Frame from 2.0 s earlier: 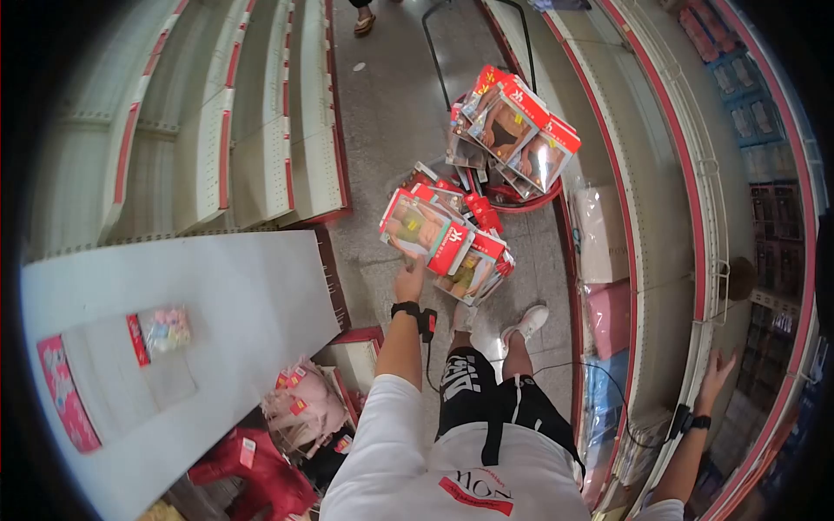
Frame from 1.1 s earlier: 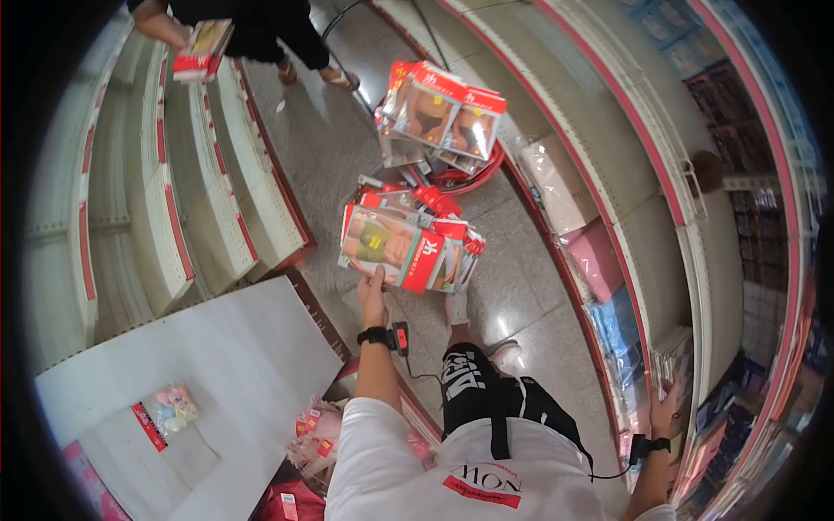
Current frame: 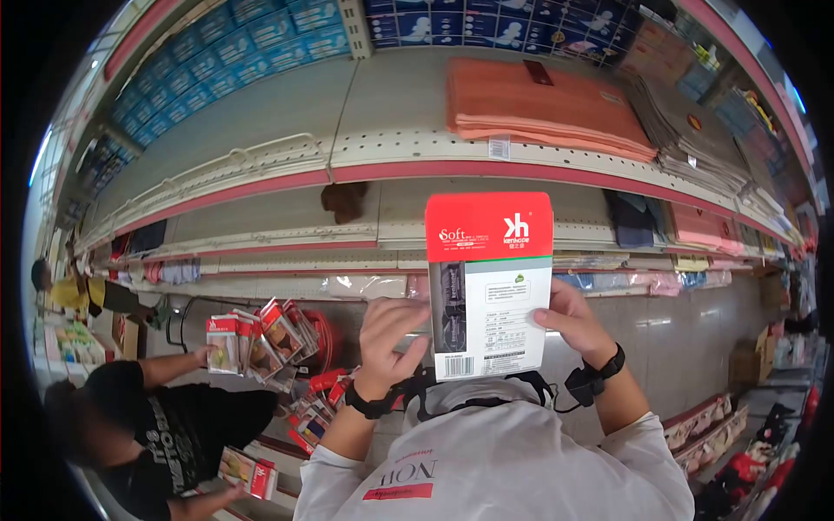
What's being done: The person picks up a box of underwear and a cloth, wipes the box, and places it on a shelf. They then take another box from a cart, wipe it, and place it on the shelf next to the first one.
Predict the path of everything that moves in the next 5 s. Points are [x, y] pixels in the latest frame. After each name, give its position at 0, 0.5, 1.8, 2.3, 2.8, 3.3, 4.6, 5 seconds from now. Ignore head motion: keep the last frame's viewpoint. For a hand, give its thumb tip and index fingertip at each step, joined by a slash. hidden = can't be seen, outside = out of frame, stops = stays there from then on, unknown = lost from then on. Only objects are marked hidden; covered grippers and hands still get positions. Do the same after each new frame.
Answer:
red and white underwear box: [489, 285] [418, 267] [491, 271] [510, 275] [575, 348] [594, 376] [544, 385] [534, 401]
brown cloth: [344, 201] [344, 201] hidden hidden hidden hidden [598, 305] [582, 351]
left hand: [427, 335]/[426, 310] [458, 282]/[455, 260] [354, 203]/[339, 193] [489, 286]/[477, 253] [571, 374]/[561, 341] [576, 403]/[568, 362] [524, 410]/[521, 387] [514, 423]/[518, 399]
right hand: [533, 314]/[516, 281] [449, 329]/[451, 278] [525, 285]/[522, 264] [542, 294]/[529, 274] [610, 363]/[599, 326] [632, 355]/[584, 355] [598, 379]/[621, 349] [577, 408]/[592, 382]

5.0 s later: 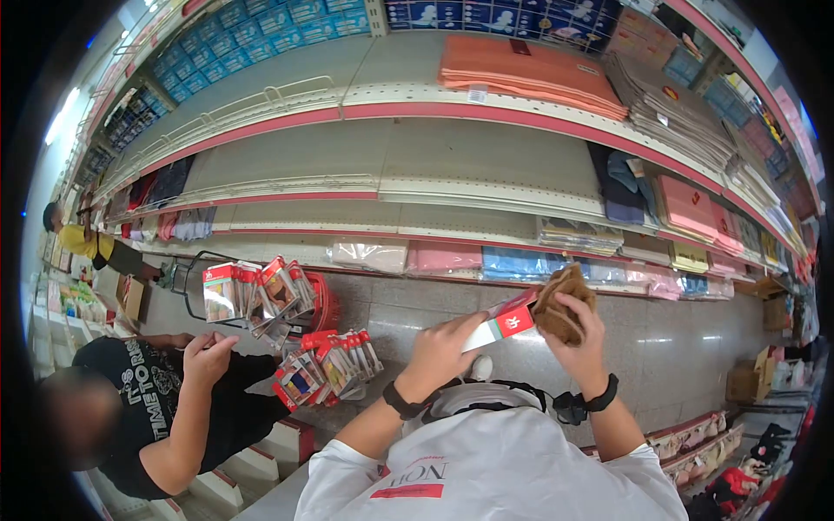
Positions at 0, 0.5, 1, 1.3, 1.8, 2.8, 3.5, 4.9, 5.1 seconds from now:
red and white underwear box: [503, 322] [481, 348] [485, 367] [485, 368] [484, 365] [489, 366] [605, 372] [580, 330] [580, 302]
brown cloth: [563, 303] [564, 344] [550, 351] [548, 352] [549, 352] [564, 341] [638, 326] [634, 319] [632, 282]
left hand: [482, 346]/[486, 315] [466, 368]/[466, 340] [469, 386]/[469, 358] [469, 387]/[468, 360] [467, 385]/[468, 357] [475, 385]/[474, 358] [593, 401]/[582, 377] [576, 348]/[565, 331] [579, 318]/[565, 303]
right hand: [547, 330]/[560, 297] [559, 345]/[570, 315] [544, 348]/[552, 319] [542, 349]/[549, 322] [543, 350]/[551, 324] [560, 341]/[567, 313] [640, 317]/[636, 301] [633, 332]/[635, 306] [639, 281]/[632, 260]

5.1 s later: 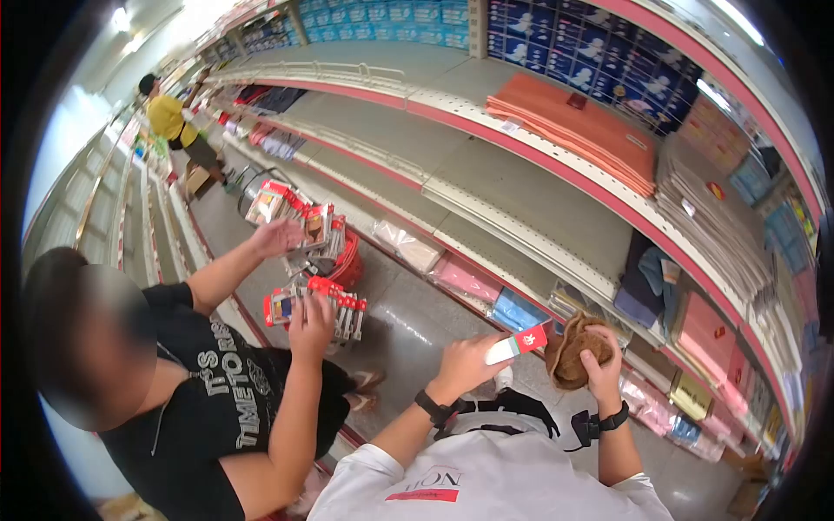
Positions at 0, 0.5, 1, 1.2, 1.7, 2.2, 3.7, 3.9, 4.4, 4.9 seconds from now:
red and white underwear box: [517, 345] [531, 354] [538, 384] [540, 381] [539, 379] [533, 327] [448, 199] [444, 214] [390, 202] [371, 227]
brown cloth: [576, 352] [575, 312] [558, 319] [556, 323] [560, 322] [568, 310] [462, 235] [456, 232] [401, 214] [400, 217]
left hand: [508, 359]/[503, 338] [523, 374]/[516, 355] [525, 401]/[520, 382] [527, 399]/[524, 378] [524, 398]/[522, 376] [526, 356]/[512, 338] [421, 211]/[424, 194] [407, 223]/[409, 209] [360, 209]/[366, 197] [355, 225]/[366, 218]
right hand: [581, 352]/[589, 331] [577, 286]/[585, 261] [552, 294]/[568, 270] [549, 298]/[564, 272] [556, 297]/[568, 275] [567, 291]/[565, 290] [461, 227]/[465, 215] [451, 223]/[455, 214] [397, 209]/[402, 200] [387, 234]/[392, 216]

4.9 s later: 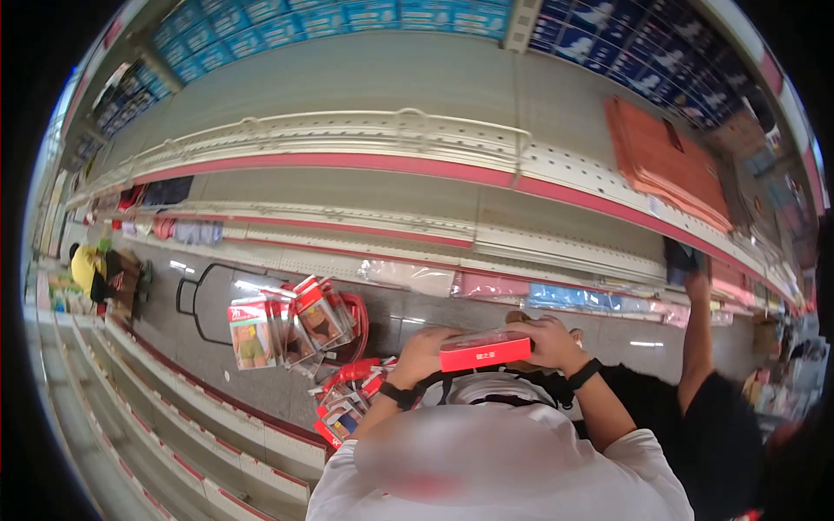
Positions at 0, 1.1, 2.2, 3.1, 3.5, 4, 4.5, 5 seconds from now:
red and white underwear box: [485, 350] [533, 455] [501, 445] [484, 444] [447, 442] [440, 423] [442, 392] [414, 414]
brown cloth: [520, 326] hidden [563, 443] [554, 432] [533, 415] [518, 389] [465, 214] [376, 176]
left hand: [461, 356]/[459, 335] [509, 457]/[514, 437] [488, 449]/[497, 429] [481, 447]/[490, 430] [447, 446]/[452, 430] [438, 428]/[440, 411] [430, 397]/[425, 378] [410, 420]/[398, 406]
right hand: [518, 354]/[507, 328] [554, 451]/[559, 422] [560, 438]/[567, 417] [570, 416]/[567, 403] [546, 411]/[541, 393] [525, 388]/[530, 361] [481, 205]/[476, 196] [382, 162]/[381, 161]

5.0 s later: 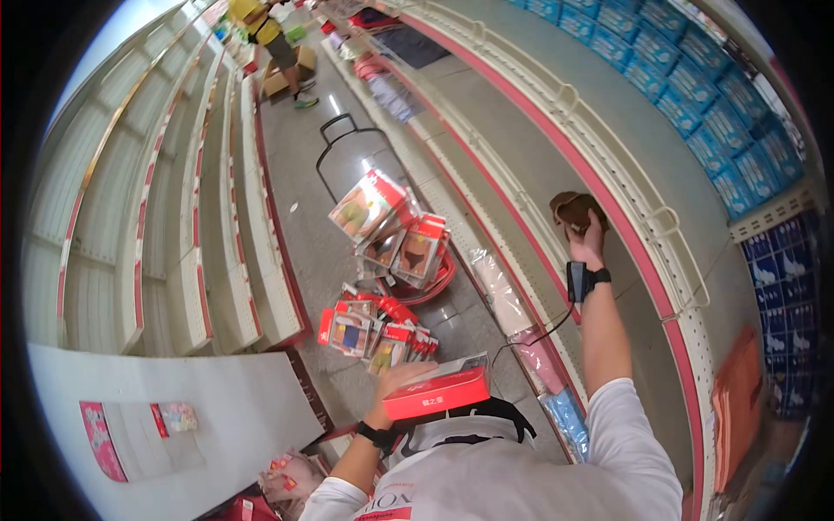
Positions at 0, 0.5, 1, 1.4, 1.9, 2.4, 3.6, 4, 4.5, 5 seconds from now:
red and white underwear box: [437, 388] [429, 400] [437, 415] [439, 361] [406, 421] [422, 469] [469, 498] [467, 457] [465, 437] [498, 421]
brown cloth: [576, 212] [591, 202] [558, 226] [509, 366] [432, 477] hidden outside outside [538, 486] [565, 477]
left hand: [429, 389]/[432, 371] [416, 397]/[420, 379] [413, 409]/[415, 391] [416, 397]/[428, 381] [370, 425]/[391, 381] [382, 466]/[411, 432] [427, 497]/[450, 479] [436, 459]/[461, 443] [442, 441]/[464, 423] [453, 427]/[475, 389]
right hand: [591, 209]/[588, 206] [590, 195]/[606, 203] [566, 228]/[582, 218] [490, 381]/[528, 355] [407, 479]/[452, 459] [403, 505]/[454, 487] outside [455, 519]/outside [496, 476]/[513, 476] [563, 486]/[587, 477]

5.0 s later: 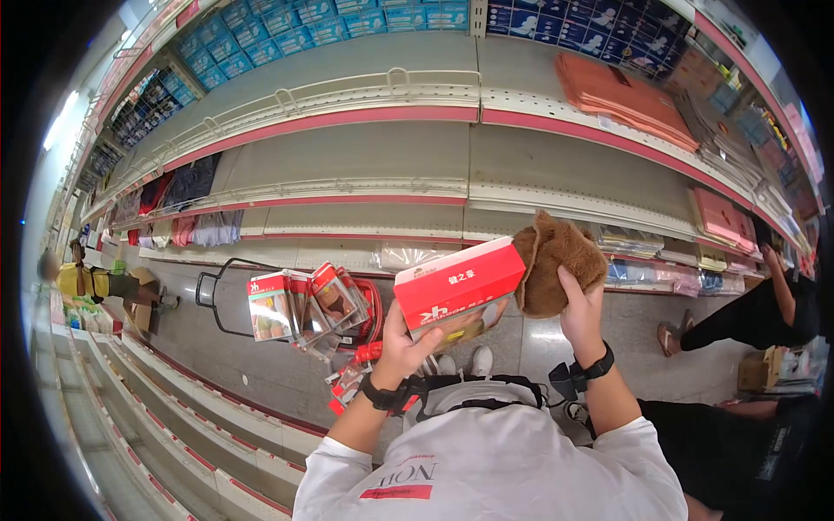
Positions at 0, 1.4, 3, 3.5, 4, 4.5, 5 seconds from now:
red and white underwear box: [459, 292] [431, 262] [446, 298] [409, 253] [431, 264] [386, 264] [411, 254]
brown cloth: [556, 264] [525, 252] [530, 319] [513, 284] [511, 253] [493, 291] [565, 262]
left hand: [437, 330]/[420, 295] [403, 281]/[405, 264] [445, 307]/[447, 282] [415, 278]/[390, 253] [434, 280]/[405, 258] [380, 274]/[360, 264] [402, 271]/[384, 262]
right hand: [563, 269]/[572, 246] [507, 289]/[506, 255] [523, 285]/[501, 278] [517, 263]/[506, 257] [481, 281]/[508, 239] [492, 298]/[496, 264] [568, 270]/[571, 244]

